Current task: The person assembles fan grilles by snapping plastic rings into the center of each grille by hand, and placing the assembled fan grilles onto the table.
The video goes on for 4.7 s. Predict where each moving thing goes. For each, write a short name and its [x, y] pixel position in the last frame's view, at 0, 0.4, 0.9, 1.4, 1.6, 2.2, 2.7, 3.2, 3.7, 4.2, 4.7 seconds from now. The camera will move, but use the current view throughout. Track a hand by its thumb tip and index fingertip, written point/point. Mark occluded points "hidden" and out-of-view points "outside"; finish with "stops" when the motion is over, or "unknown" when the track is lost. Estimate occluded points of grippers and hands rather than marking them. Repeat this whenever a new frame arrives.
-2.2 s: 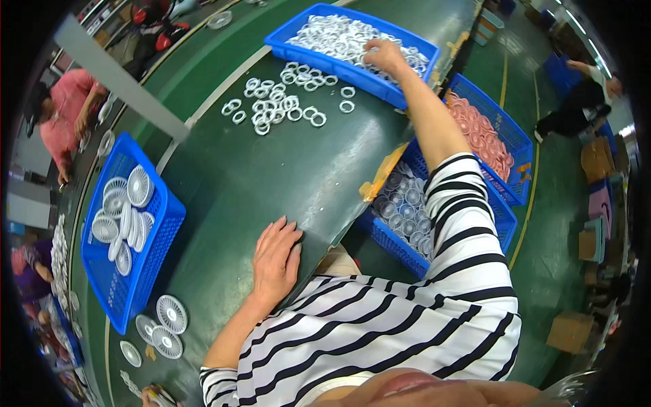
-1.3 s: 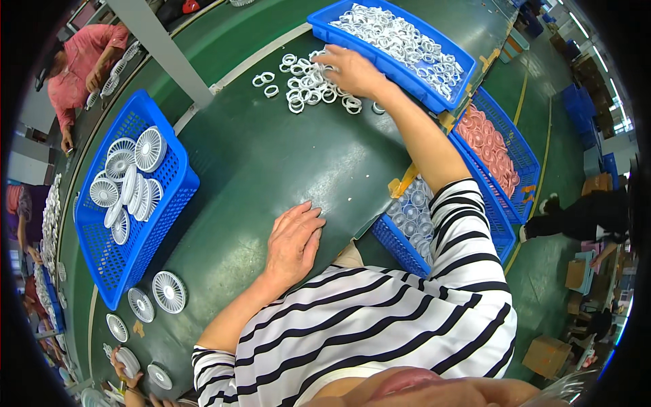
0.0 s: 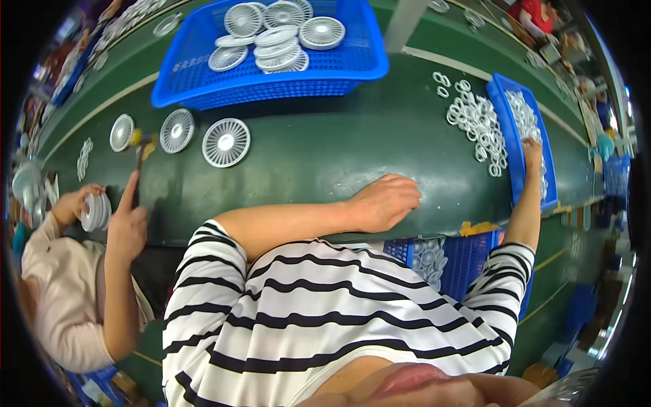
handful of white plastic rings: [530, 140] [536, 132] [473, 109] hidden hidden hidden hidden hidden hidden hidden hidden
white round fan grille: [226, 142] [226, 142] [226, 142] [226, 142] [178, 168] [117, 213] [117, 213] [117, 213] [117, 213] hidden hidden
white round fan grille: [276, 37] [276, 37] [276, 37] [276, 37] [276, 37] [263, 41] [265, 49] [286, 146] [289, 163] [272, 166] [274, 162]
small white plastic ring: hidden hidden hidden hidden hidden [428, 87] [418, 96] [361, 155] [312, 165] [293, 161] [276, 161]
left hand: [403, 208]/[411, 203] [403, 209]/[411, 204] [363, 188]/[372, 181] [290, 177]/[290, 152] [240, 164]/[227, 145] [308, 41]/[294, 28] [273, 40]/[276, 36] [276, 151]/[278, 144] [259, 163]/[276, 154] [244, 162]/[265, 155] [264, 175]/[263, 155]
right hand: [516, 137]/[518, 133] [530, 129]/[534, 124] [471, 115]/[470, 103] [440, 87]/[441, 84] [430, 91]/[435, 89] [427, 92]/[430, 92] [411, 108]/[420, 106] [363, 159]/[371, 159] [322, 178]/[324, 171] [306, 170]/[305, 166] [286, 172]/[288, 169]

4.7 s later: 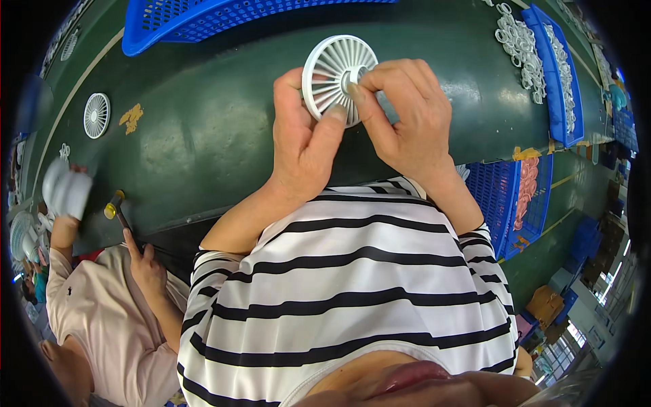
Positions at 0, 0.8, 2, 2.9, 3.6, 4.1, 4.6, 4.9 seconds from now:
white round fan grille: [341, 80] [392, 90] [260, 88] [200, 106] stops
white round fan grille: hidden hidden outside outside [428, 1] [432, 63] [385, 69] [401, 110]
small white plastic ring: [354, 79] [405, 97] [267, 88] [200, 106] stops
small white plastic ring: hidden hidden hidden [475, 39] [467, 59] [432, 67] [392, 72] [402, 110]
left hand: [332, 99]/[322, 71] [387, 116]/[372, 75] [272, 101]/[255, 74] outside [413, 15]/[393, 3] [422, 64]/[407, 38] [372, 70]/[368, 41] [405, 102]/[393, 72]
right hand: [359, 93]/[368, 90] [398, 111]/[407, 108] [479, 34]/[489, 28] [479, 44]/[485, 47] [460, 73]/[473, 69] [437, 89]/[445, 83] [412, 95]/[433, 70] [423, 133]/[424, 119]

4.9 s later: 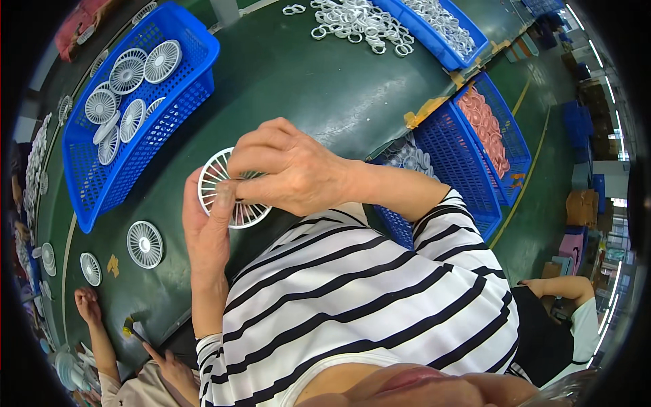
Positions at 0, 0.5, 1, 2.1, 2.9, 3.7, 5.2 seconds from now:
white round fan grille: [235, 188] [246, 176] [255, 183] [241, 172] [127, 313] stops
white round fan grille: [132, 120] [132, 120] [132, 120] [132, 120] [128, 129] [219, 139] [131, 247]
small white plastic ring: [235, 187] [250, 175] [257, 180] [245, 171] [127, 313] stops
small white plastic ring: hidden hidden hidden hidden [276, 72] [249, 142] [131, 246]
left hand: [223, 187]/[217, 164] [223, 178]/[227, 158] [231, 177]/[242, 162] [240, 185]/[219, 170] [128, 112]/[120, 85] [183, 143]/[200, 138] [148, 237]/[124, 233]
right hand: [252, 196]/[237, 190] [250, 191]/[243, 168] [254, 196]/[253, 172] [258, 128]/[248, 109] [280, 80]/[283, 74] [254, 156]/[257, 148] [372, 39]/[378, 40]

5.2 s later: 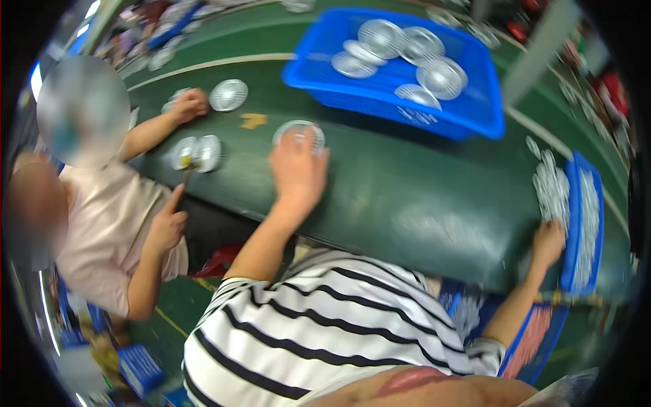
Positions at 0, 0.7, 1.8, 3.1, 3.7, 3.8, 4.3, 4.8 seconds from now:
white round fan grille: [299, 138] hidden [312, 149] stops
white round fan grille: [364, 52] [371, 71] [466, 193] [391, 172] [385, 183] [379, 186] stops
small white plastic ring: [299, 137] hidden [312, 149] stops
small white plastic ring: [549, 221] [514, 209] [476, 203] [391, 176] [383, 184] stops
left hand: [320, 152]/[312, 127] [382, 73]/[380, 67] [452, 194]/[458, 173] [388, 184]/[397, 164] [389, 199]/[399, 180] [396, 213]/[405, 197] [249, 342]/[238, 240] outside
right hand: [547, 221]/[549, 225] [513, 214]/[516, 216] [463, 208]/[470, 208] [424, 248]/[435, 228] [491, 342]/[513, 334] [456, 389]/[487, 372] unknown

